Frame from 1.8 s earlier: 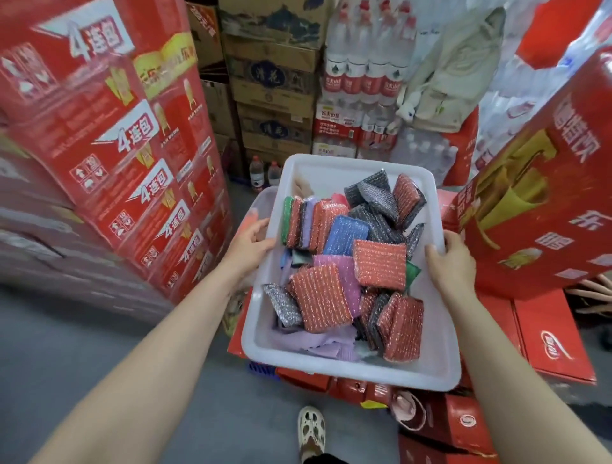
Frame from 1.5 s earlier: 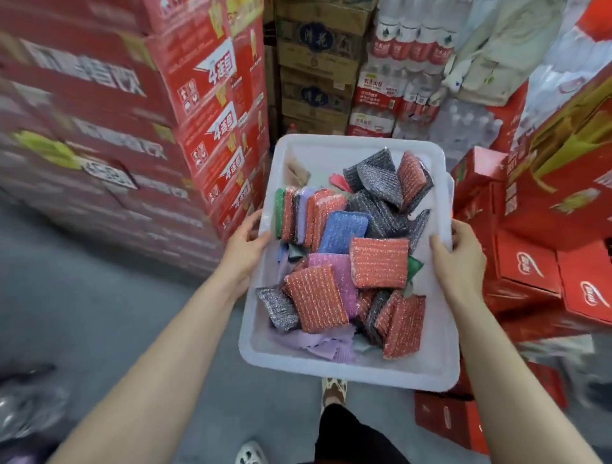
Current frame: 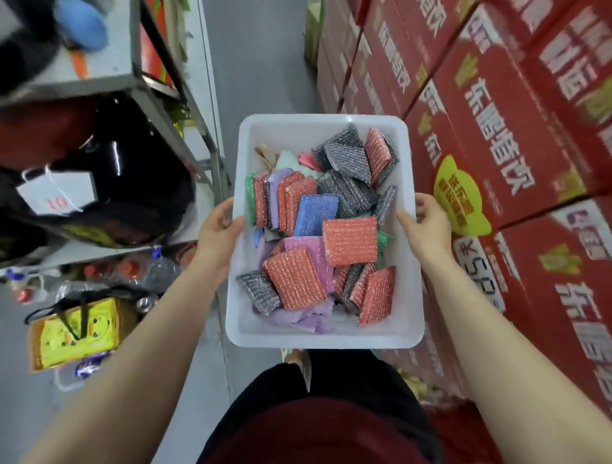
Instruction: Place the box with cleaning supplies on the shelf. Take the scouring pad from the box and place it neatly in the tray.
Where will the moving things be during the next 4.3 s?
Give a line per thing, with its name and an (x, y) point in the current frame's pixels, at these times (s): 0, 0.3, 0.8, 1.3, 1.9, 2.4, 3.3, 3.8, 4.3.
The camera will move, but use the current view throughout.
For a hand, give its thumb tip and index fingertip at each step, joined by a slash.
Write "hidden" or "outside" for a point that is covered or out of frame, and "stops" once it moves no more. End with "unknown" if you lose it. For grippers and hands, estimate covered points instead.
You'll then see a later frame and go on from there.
white plastic bin: (325, 232) (314, 152) (284, 49) outside outside outside outside outside outside
blue scouring pad: (316, 215) (316, 215) (316, 215) (316, 215) (316, 215) (316, 215) (316, 215) outside outside
lavender scouring pad: (275, 198) (275, 198) (275, 198) (275, 198) (275, 198) (275, 198) (275, 198) outside outside
left hand: (243, 220)/(235, 204) (242, 122)/(235, 112) (215, 7)/(204, 4) outside outside outside outside outside outside
right hand: (399, 209)/(408, 197) (377, 105)/(385, 97) outside outside outside outside outside outside outside

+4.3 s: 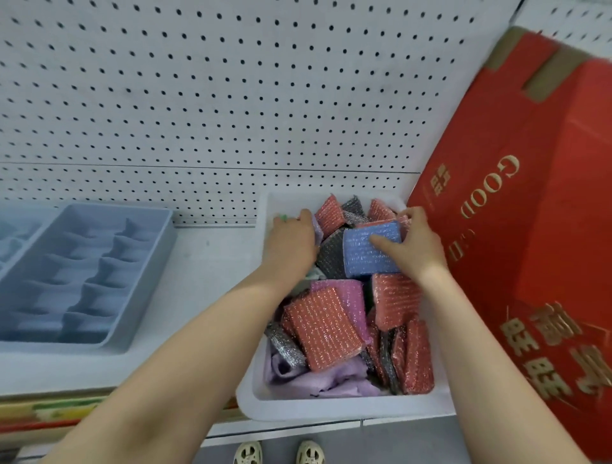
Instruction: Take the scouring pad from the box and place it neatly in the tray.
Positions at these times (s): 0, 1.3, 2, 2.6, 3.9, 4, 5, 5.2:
blue scouring pad: (371, 249) (259, 216) (101, 266) outside outside outside outside outside
red scouring pad: (330, 214) (323, 213) (165, 226) (45, 232) outside outside (8, 195) outside
red scouring pad: hidden (286, 239) (113, 289) outside outside outside outside outside
lavender scouring pad: (317, 228) (223, 225) (77, 287) outside outside outside outside outside
gray scouring pad: hidden hidden (100, 320) outside outside outside outside outside
red scouring pad: hidden (256, 259) (97, 331) outside outside outside outside outside
left hand: (315, 244)/(304, 222) (259, 220)/(236, 205) (79, 283)/(65, 273) outside outside outside outside outside
right hand: (372, 237)/(398, 217) (330, 208)/(337, 208) (199, 225)/(208, 196) (107, 228)/(115, 213) outside/(20, 207) (21, 200)/(36, 200) (95, 220)/(94, 216) (9, 193)/(27, 203)

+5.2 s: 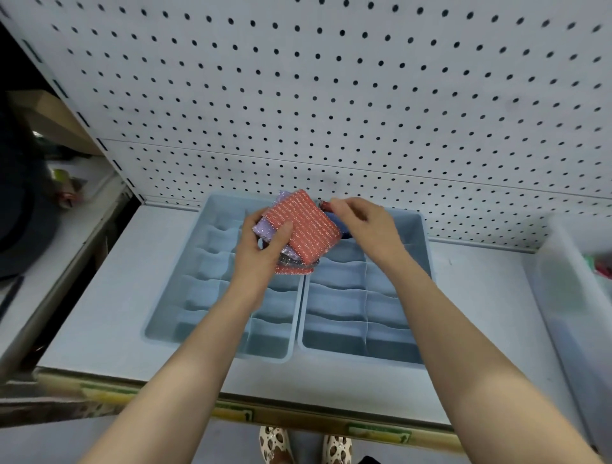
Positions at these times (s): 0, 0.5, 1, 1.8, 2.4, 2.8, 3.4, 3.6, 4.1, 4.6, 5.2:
red scouring pad: (301, 226) (359, 204) (339, 227) (335, 224) stops
lavender scouring pad: (268, 230) (281, 217) (270, 224) (330, 222) (332, 236) (331, 234) stops
gray scouring pad: (295, 260) (299, 254) (281, 259) (318, 270) (277, 260) (294, 259) (350, 236) (329, 253) (341, 262) stops
red scouring pad: (294, 269) (290, 263) (278, 271) (297, 273) (268, 272) (280, 270) (280, 257) (283, 260) (300, 258) (335, 237) (329, 244)
left hand: (293, 221)/(275, 210) (267, 225)/(261, 214) (252, 235)/(248, 227) (310, 262)/(294, 230) (270, 254)/(261, 234) (284, 256)/(274, 235) (264, 258)/(254, 232) (266, 259)/(259, 237) (281, 257)/(277, 235) (309, 279)/(305, 247) (304, 289)/(301, 253)
right hand: (332, 203)/(332, 211) (373, 210)/(379, 203) (354, 229)/(349, 218) (344, 219)/(347, 215) (346, 234)/(338, 227) (318, 231)/(322, 245) (361, 228)/(359, 215) (347, 243)/(331, 230) (310, 258)/(318, 271) (361, 241)/(353, 227) (347, 254)/(341, 237)

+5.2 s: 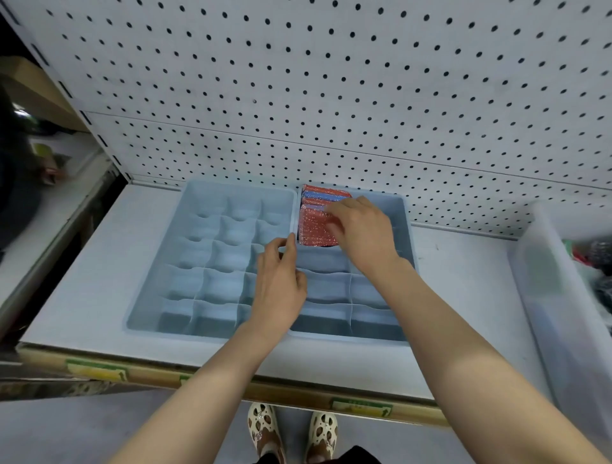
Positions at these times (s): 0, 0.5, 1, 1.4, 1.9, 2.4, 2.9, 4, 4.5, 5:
red scouring pad: hidden hidden hidden hidden outside outside hidden outside outside (446, 236)
gray scouring pad: hidden hidden hidden hidden outside outside outside outside (610, 240) (394, 245)
left hand: (292, 269)/(290, 233) (292, 272)/(289, 234) (293, 269)/(288, 231) (293, 268)/(287, 230) (387, 267)/(403, 238) outside outside outside/(603, 208) outside/(539, 195) (399, 252)/(348, 215)
right hand: (337, 236)/(331, 219) (328, 255)/(328, 244) (332, 236)/(339, 209) (335, 240)/(334, 206) (543, 289)/(544, 262) outside outside outside outside (456, 238)/(453, 242)

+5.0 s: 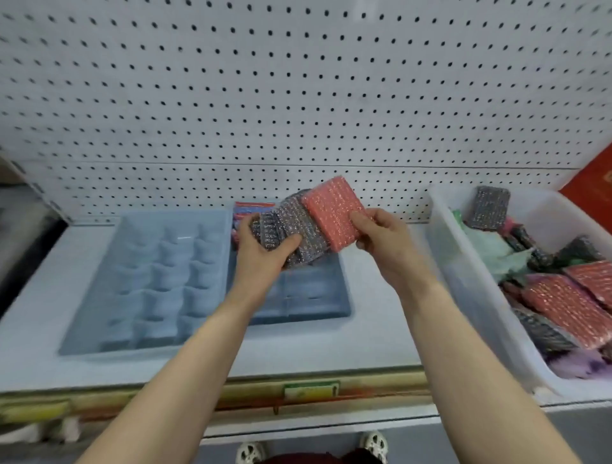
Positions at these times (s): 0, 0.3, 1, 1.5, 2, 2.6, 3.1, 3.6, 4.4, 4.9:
red scouring pad: (335, 212) (273, 223) (248, 249) (244, 242) stops
gray scouring pad: hidden hidden (176, 225) (244, 226) (241, 260) (234, 260) stops
gray scouring pad: (301, 230) (196, 223) (186, 238) (181, 233) (184, 247) (217, 246) (244, 252) (243, 260) hidden hidden
gray scouring pad: hidden hidden hidden hidden hidden (168, 249) (159, 264) (169, 264) (230, 269) (240, 271)
gray scouring pad: hidden hidden hidden hidden hidden hidden hidden hidden (193, 252) (147, 260)
gray scouring pad: hidden hidden hidden hidden hidden hidden hidden hidden (179, 281) (159, 287)
left hand: (302, 232)/(263, 213) (190, 238)/(157, 235) (182, 245)/(144, 234) (175, 241)/(138, 226) (177, 254)/(138, 241) (196, 253)/(166, 227) (151, 267)/(128, 251) (162, 265)/(139, 250) (196, 270)/(186, 252) (150, 284)/(114, 265)
right hand: (352, 217)/(353, 221) (291, 233)/(292, 224) (260, 251)/(260, 239) (262, 226)/(264, 217) (265, 265)/(261, 255) (223, 248)/(232, 231) (260, 252)/(261, 248) (276, 277)/(262, 270) (249, 264)/(257, 251) (260, 268)/(255, 254)

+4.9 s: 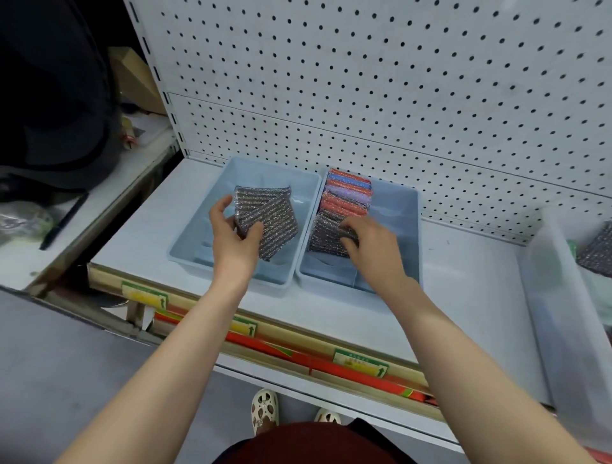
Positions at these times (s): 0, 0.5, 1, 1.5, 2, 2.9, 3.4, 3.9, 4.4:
gray scouring pad: (258, 201) (305, 208) (345, 217) (322, 248) (321, 246) stops
gray scouring pad: (269, 226) (294, 236) (293, 245) (278, 245) (313, 241) (322, 251) (322, 253) (305, 248) (305, 248)
left hand: (255, 222)/(232, 197) (280, 224)/(278, 201) (284, 229)/(281, 211) (264, 234)/(262, 222) (298, 233)/(295, 216) (300, 251)/(298, 229) (300, 252)/(298, 231) (404, 254)/(415, 234) outside
right hand: (345, 238)/(344, 224) (322, 195)/(320, 181) (359, 208)/(357, 198) (344, 254)/(339, 246) (325, 234)/(326, 226) (332, 255)/(337, 244) (331, 249)/(333, 241) (493, 286)/(507, 259) outside

